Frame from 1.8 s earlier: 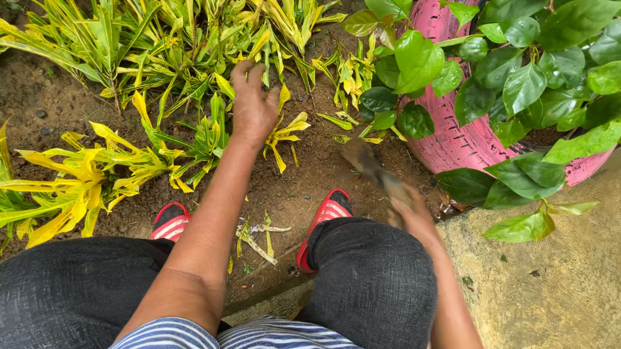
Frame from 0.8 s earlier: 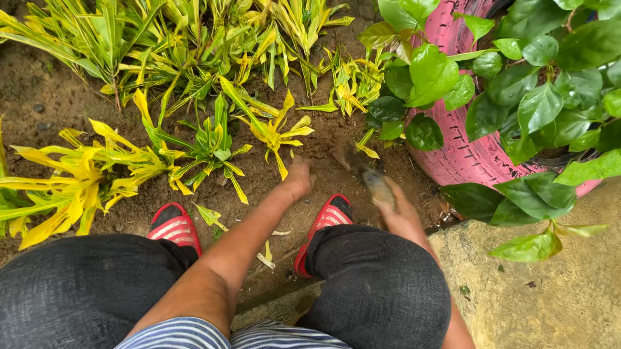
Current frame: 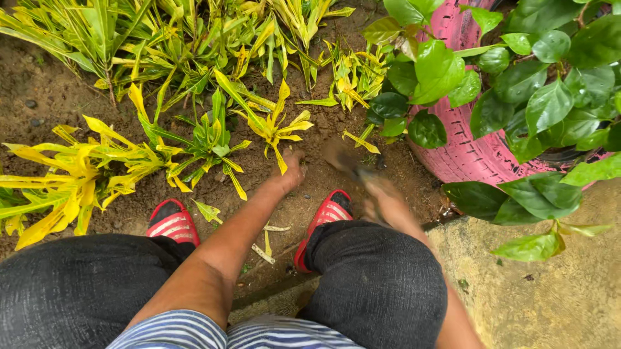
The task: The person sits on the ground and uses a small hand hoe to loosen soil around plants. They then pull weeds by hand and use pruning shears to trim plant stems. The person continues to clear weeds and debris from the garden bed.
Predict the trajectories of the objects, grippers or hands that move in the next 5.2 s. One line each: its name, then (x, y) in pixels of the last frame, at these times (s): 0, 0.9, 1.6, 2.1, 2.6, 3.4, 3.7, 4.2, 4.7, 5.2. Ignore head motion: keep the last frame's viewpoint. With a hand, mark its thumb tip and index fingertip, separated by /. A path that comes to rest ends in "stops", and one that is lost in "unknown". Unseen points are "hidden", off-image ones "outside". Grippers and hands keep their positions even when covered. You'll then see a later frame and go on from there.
muddy digging knife: (361, 174) (353, 169) (372, 182) (342, 181) (347, 168) (337, 174) (344, 178) (337, 154) (346, 165) (346, 165)
yellow-leaved croton cutting: (303, 24) (303, 24) (303, 24) (303, 24) (303, 24) (305, 23) (324, 29) (308, 48) (222, 69) (158, 63)
left hand: (304, 171)/(302, 157) (298, 170)/(297, 160) (303, 160)/(301, 130) (308, 161)/(313, 134) (302, 169)/(306, 146) (322, 95)/(300, 82) (331, 91)/(329, 88) (319, 117)/(326, 114) (291, 104)/(269, 59) (238, 98)/(218, 73)
right hand: (372, 187)/(374, 181) (354, 174)/(359, 165) (373, 188)/(382, 178) (348, 198)/(350, 168) (352, 172)/(357, 160) (342, 186)/(354, 166) (351, 185)/(361, 172) (338, 149)/(336, 136) (318, 130)/(311, 116) (257, 155)/(259, 144)

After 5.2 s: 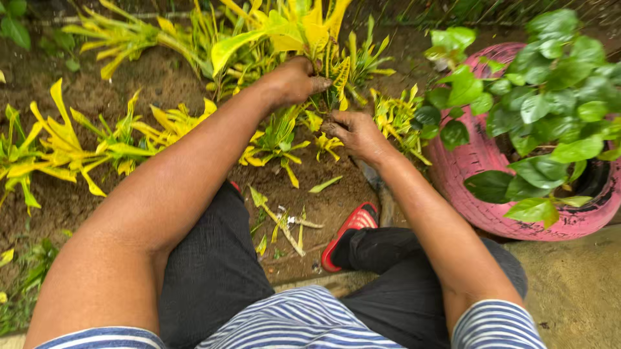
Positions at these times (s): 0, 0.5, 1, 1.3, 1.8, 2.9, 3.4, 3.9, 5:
white-handled pruning shears: (287, 224) (287, 224) (287, 224) (286, 217) (318, 152) (353, 126) (351, 128) (353, 125) (362, 127)
yellow-leaved croton cutting: (309, 41) (322, 87) (305, 76) (302, 61) (277, 41) (307, 158) (305, 165) (299, 168) (293, 177)
left hand: (330, 84)/(315, 72) (286, 123)/(289, 119) (298, 111)/(302, 102) (298, 95)/(299, 87) (303, 69)/(310, 61) (320, 152)/(344, 137) (317, 156)/(344, 138) (307, 154)/(326, 141) (299, 158)/(311, 150)
right hand: (328, 129)/(330, 124) (276, 152)/(274, 150) (277, 247)/(286, 205) (286, 230)/(301, 216) (324, 146)/(304, 147) (353, 130)/(332, 123) (350, 130)/(334, 126) (340, 136)/(357, 124) (353, 152)/(374, 119)

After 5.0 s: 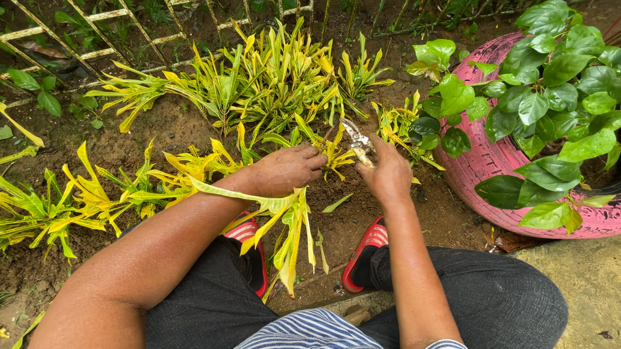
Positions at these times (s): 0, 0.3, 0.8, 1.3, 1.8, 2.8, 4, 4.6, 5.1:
white-handled pruning shears: (359, 144) (350, 148) (352, 152) (356, 151) (338, 159) (331, 162) (329, 131) (336, 153) (332, 155)
yellow-leaved croton cutting: (294, 204) (292, 205) (297, 213) (264, 109) (241, 70) (245, 69) (274, 74) (267, 52) (270, 55)
left hand: (302, 184)/(313, 174) (303, 184)/(310, 176) (308, 191)/(311, 184) (301, 120)/(308, 113) (283, 90)/(285, 95) (279, 93)/(283, 95) (305, 102)/(308, 103) (302, 98)/(296, 86) (305, 104)/(301, 98)
right hand: (356, 169)/(371, 134) (357, 176)/(365, 136) (356, 174)/(367, 142) (347, 164)/(363, 145) (336, 168)/(328, 158) (332, 174)/(319, 162) (319, 149)/(335, 120) (333, 176)/(333, 151) (328, 176)/(328, 155)

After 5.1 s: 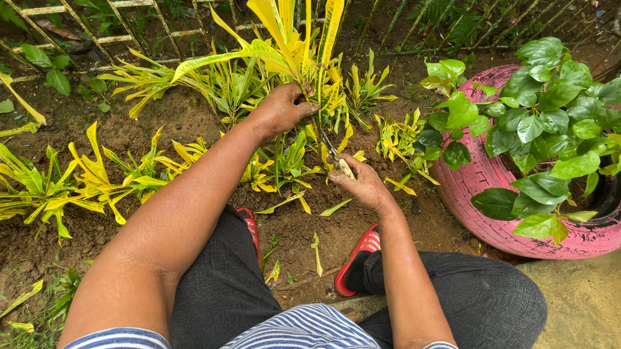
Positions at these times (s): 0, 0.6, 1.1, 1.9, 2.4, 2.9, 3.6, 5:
white-handled pruning shears: (338, 159) (340, 155) (335, 161) (329, 168) (337, 156) (347, 145) (343, 151) (328, 163)
yellow-leaved croton cutting: (291, 58) (273, 58) (276, 52) (281, 55) (283, 120) (297, 192) (295, 196) (261, 70)
left hand: (318, 108)/(314, 102) (305, 100)/(306, 94) (308, 100)/(301, 101) (301, 104)/(298, 102) (314, 119)/(323, 110) (317, 167)/(330, 156) (314, 175)/(326, 165) (300, 109)/(297, 106)
right hand: (332, 178)/(333, 159) (330, 172)/(335, 159) (328, 175)/(347, 146) (323, 173)/(316, 177) (352, 150)/(316, 154) (364, 145)/(327, 145) (354, 149)/(326, 153) (319, 175)/(330, 160)

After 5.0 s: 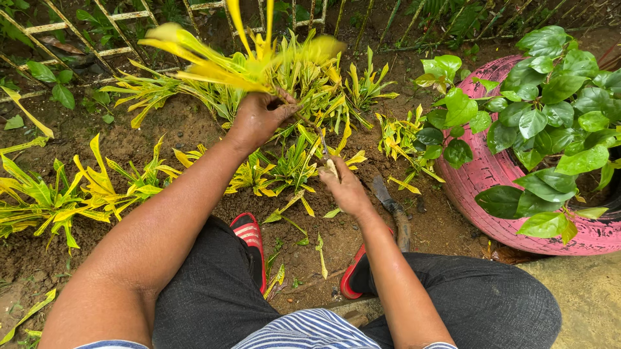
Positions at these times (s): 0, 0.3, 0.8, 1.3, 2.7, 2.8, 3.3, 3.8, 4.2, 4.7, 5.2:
muddy digging knife: (393, 207) (393, 207) (393, 207) (393, 207) (393, 207) (389, 210) (405, 193) (389, 205) (414, 186) (390, 199) (405, 184)
white-handled pruning shears: (329, 162) (328, 160) (324, 164) (322, 164) (302, 257) stops
yellow-leaved croton cutting: (254, 73) (259, 67) (259, 66) (266, 70) (341, 141) (348, 153) (331, 135) (348, 131) (356, 127) (366, 131) (368, 128)
left hand: (296, 109)/(293, 106) (296, 106)/(293, 108) (293, 106)/(289, 108) (297, 111)/(292, 114) (358, 176)/(359, 166) (357, 186)/(360, 179) (334, 168)/(335, 165) (344, 169)/(351, 158) (350, 155)/(355, 162) (359, 175)/(361, 170) (357, 165)/(357, 165)
right hand: (320, 174)/(331, 158) (317, 176)/(338, 151) (317, 179)/(324, 160) (315, 180)/(317, 169) (399, 238)/(402, 229) (397, 239)/(402, 232) (420, 231)/(432, 221) (392, 225)/(401, 216) (430, 217)/(436, 196) (396, 217)/(403, 213) (404, 201)/(415, 191)

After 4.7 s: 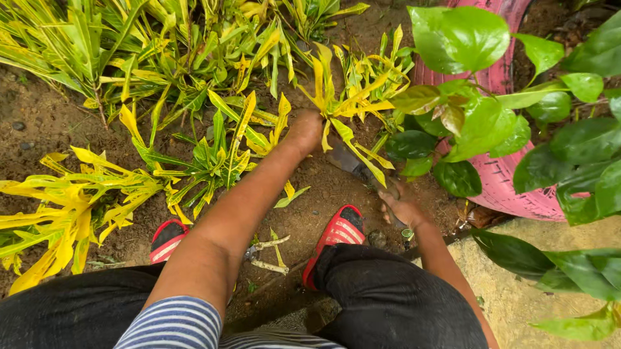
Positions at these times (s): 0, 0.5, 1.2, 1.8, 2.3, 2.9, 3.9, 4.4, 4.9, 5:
muddy digging knife: (369, 176) (390, 179) (377, 183) (412, 205) (377, 188) (389, 189) (406, 190) stops
yellow-leaved croton cutting: (332, 111) (335, 104) (346, 114) (344, 137) (346, 138) (359, 137) stops
left hand: (327, 133)/(328, 123) (323, 118)/(323, 115) (331, 121)/(331, 120) (325, 136)/(325, 138) (324, 129)/(324, 132) (323, 133)/(335, 108) (321, 141)/(326, 125) (333, 146)/(335, 137) (333, 136)/(333, 127) (322, 136)/(320, 137)
right hand: (376, 192)/(384, 176) (388, 188)/(402, 164) (374, 201)/(387, 179) (427, 244)/(437, 212) (383, 211)/(395, 199) (393, 216)/(410, 202) (350, 178)/(360, 150) (327, 155)/(333, 138) (327, 154)/(331, 139) (340, 166)/(344, 151)

